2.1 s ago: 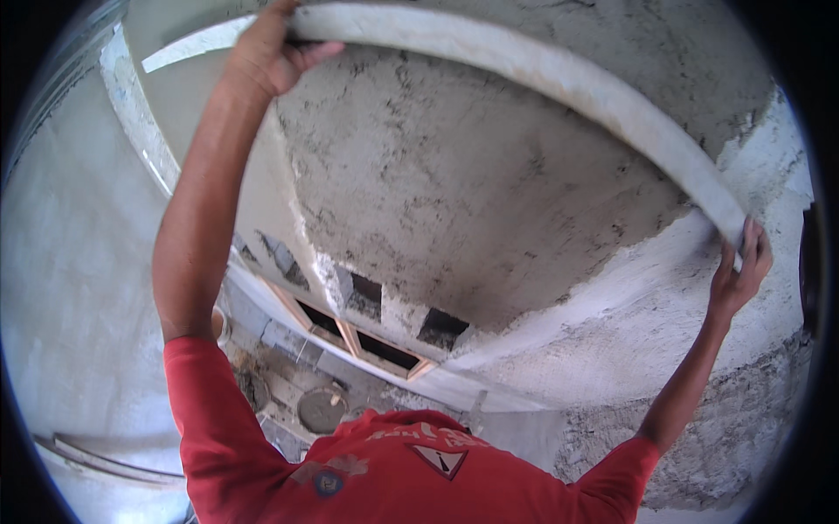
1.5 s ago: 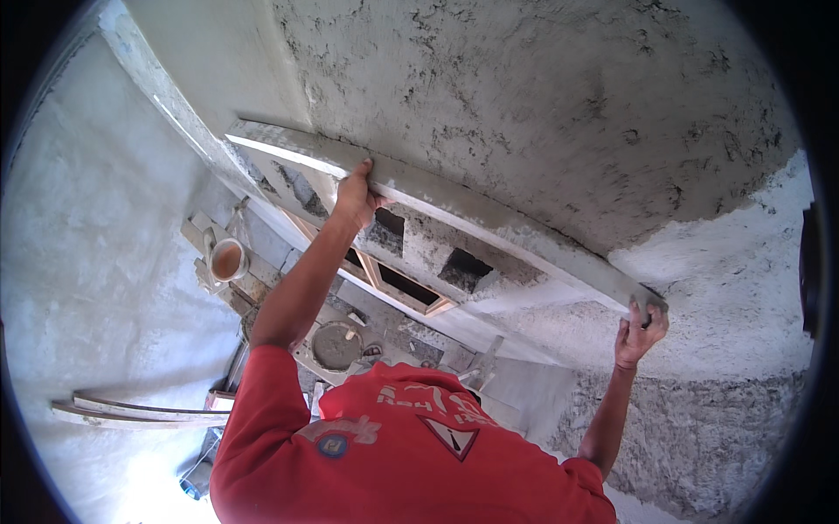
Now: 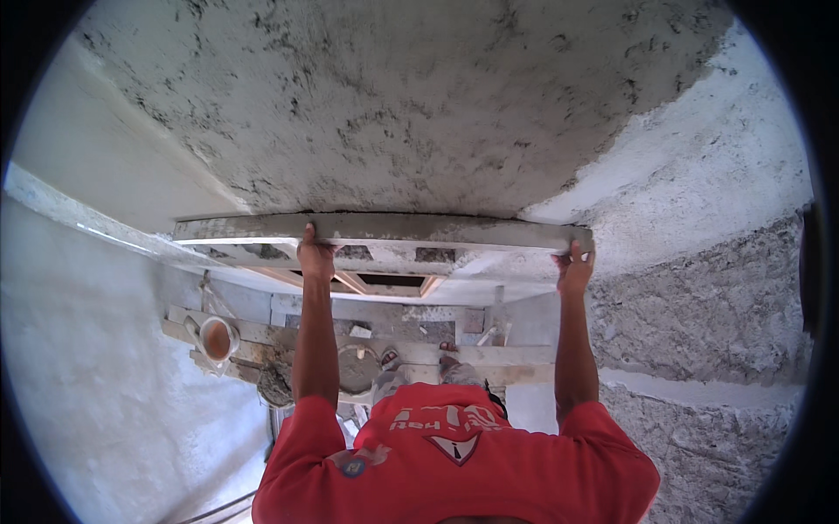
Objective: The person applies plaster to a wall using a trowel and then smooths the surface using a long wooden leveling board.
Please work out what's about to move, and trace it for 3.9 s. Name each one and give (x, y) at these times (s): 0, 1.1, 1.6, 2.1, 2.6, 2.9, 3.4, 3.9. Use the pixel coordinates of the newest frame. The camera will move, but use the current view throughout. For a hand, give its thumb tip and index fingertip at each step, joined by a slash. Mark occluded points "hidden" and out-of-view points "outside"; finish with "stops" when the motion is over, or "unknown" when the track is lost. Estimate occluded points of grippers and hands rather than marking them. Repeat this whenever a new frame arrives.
long leveling board: (406, 229) outside outside (412, 235) (465, 294) (532, 319) (655, 350) (629, 349)

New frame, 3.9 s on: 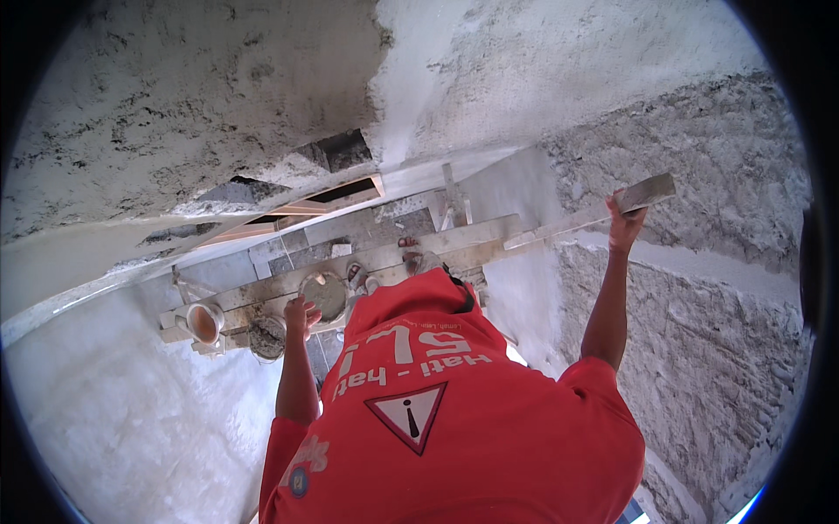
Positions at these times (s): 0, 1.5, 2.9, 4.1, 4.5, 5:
long leveling board: (590, 216) (565, 163) hidden hidden hidden hidden
trowel with wooden handle: (320, 280) (320, 280) (320, 280) (316, 304) (310, 298) (289, 304)
left hand: (301, 294)/(301, 295) (354, 336)/(354, 331) (223, 438)/(221, 435) (321, 327)/(318, 329) (322, 328)/(321, 334) (316, 323)/(310, 332)
right hand: (610, 198)/(628, 192) (468, 204)/(478, 214) (336, 192)/(341, 187) (321, 287)/(317, 288) (319, 281)/(310, 282) (294, 292)/(290, 289)

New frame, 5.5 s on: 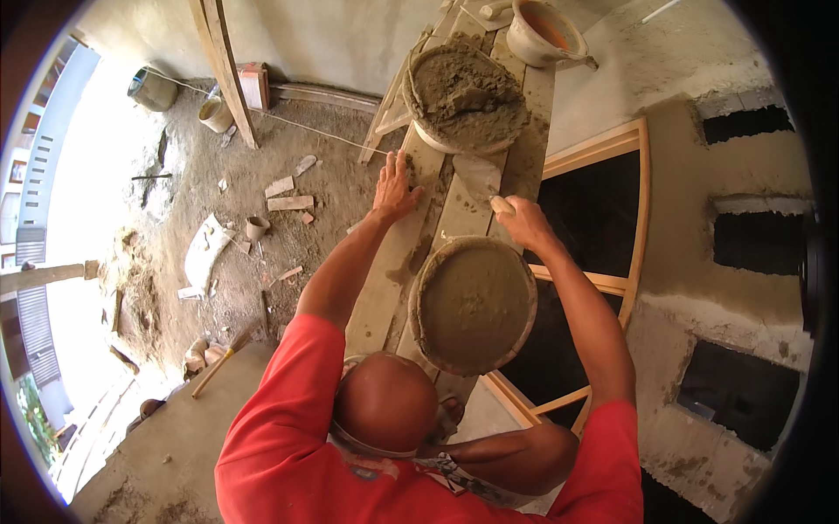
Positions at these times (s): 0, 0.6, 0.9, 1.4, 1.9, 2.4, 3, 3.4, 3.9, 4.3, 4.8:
trowel with wooden handle: (488, 189) (482, 200) (484, 204) (479, 195) (470, 189) (443, 186) (513, 142) (612, 132) (535, 145) (545, 136) (540, 106)
right hand: (501, 215)/(507, 207) (500, 218)/(510, 223) (503, 220)/(507, 222) (503, 221)/(503, 208) (493, 213)/(493, 203) (459, 200)/(452, 193) (546, 186)/(534, 156) (596, 182)/(606, 164) (514, 181)/(532, 159) (537, 179)/(550, 155) (541, 126)/(546, 121)

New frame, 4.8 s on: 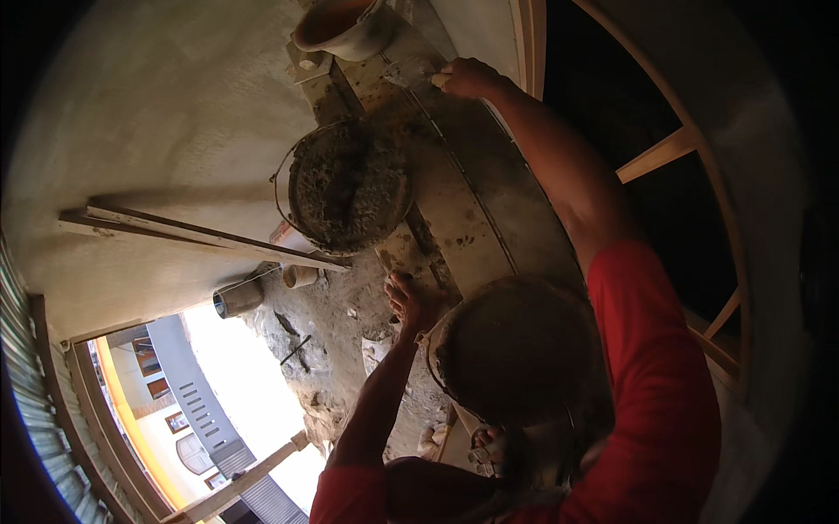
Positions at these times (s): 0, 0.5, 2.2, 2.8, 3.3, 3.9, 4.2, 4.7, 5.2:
trowel with wooden handle: (422, 75) (452, 106) (542, 369) (518, 369) (531, 360) (520, 358) (534, 369) (557, 393) (565, 409)
bucket of smooth wet plaster: (511, 351) (511, 351) (511, 351) (511, 351) (511, 351) (514, 355) (517, 353) (543, 373) (539, 373)
left hand: (447, 294)/(392, 273) (455, 291)/(399, 268) (451, 275)/(400, 255) (445, 279)/(394, 259) (435, 274)/(387, 257) (462, 373)/(469, 361) (470, 374)/(477, 364) (532, 412)/(545, 403) (502, 420)/(505, 416)
right hand: (444, 90)/(444, 76) (482, 108)/(478, 103) (580, 384)/(579, 374) (567, 403)/(563, 382) (565, 388)/(576, 383) (551, 392)/(561, 387) (566, 404)/(576, 398) (576, 414)/(585, 408) (596, 432)/(597, 421)

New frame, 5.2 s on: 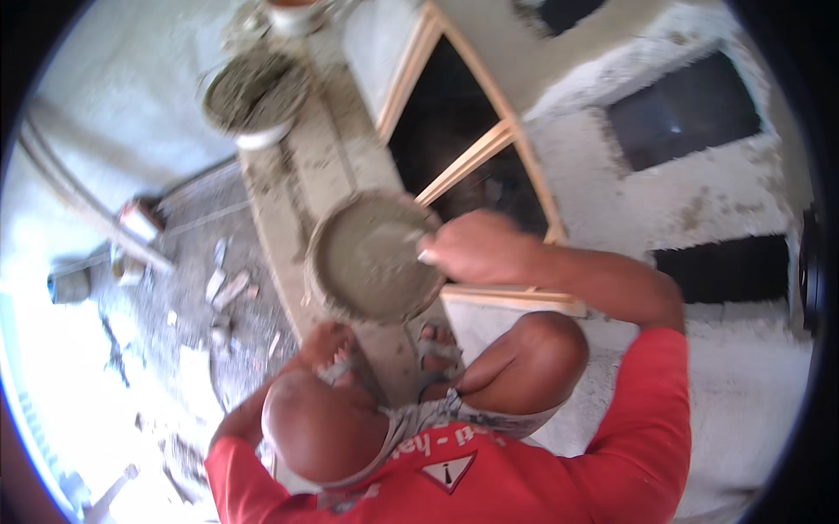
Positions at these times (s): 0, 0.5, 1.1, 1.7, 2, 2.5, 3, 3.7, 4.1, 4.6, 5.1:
trowel with wooden handle: (409, 242) (464, 246) (443, 276) (456, 227) (514, 181) (564, 188) (410, 247) (439, 233) (548, 165) (562, 188) (546, 165)
left hand: (342, 334)/(343, 334) (300, 268)/(269, 260) (304, 267)/(268, 260) (304, 267)/(274, 260) stops
right hand: (443, 261)/(440, 254) (497, 252)/(498, 239) (457, 282)/(458, 262) (490, 255)/(495, 231) (553, 214)/(548, 199) (588, 212)/(590, 187) (443, 256)/(433, 240) (483, 258)/(485, 234) (582, 200)/(575, 182) (583, 209)/(585, 193) (551, 187)/(553, 184)

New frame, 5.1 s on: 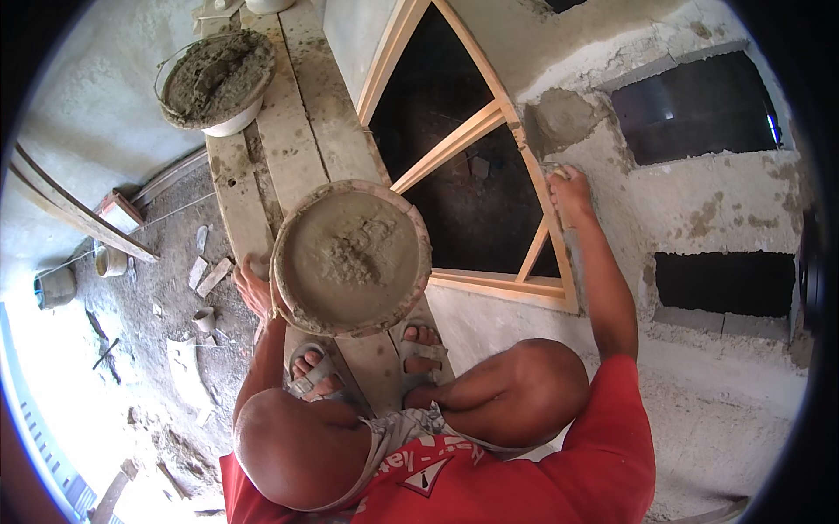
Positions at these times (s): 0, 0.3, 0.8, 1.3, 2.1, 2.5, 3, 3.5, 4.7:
trowel with wooden handle: (543, 151) (567, 153) (589, 161) (550, 157) (420, 251) (384, 282) (407, 265) (554, 197) (525, 161)
right hand: (548, 176)/(550, 172) (576, 183)/(580, 176) (601, 201)/(612, 182) (569, 174)/(566, 162) (469, 259)/(461, 246) (422, 290)/(411, 269) (445, 291)/(443, 267) (582, 227)/(580, 215) (527, 193)/(535, 186)

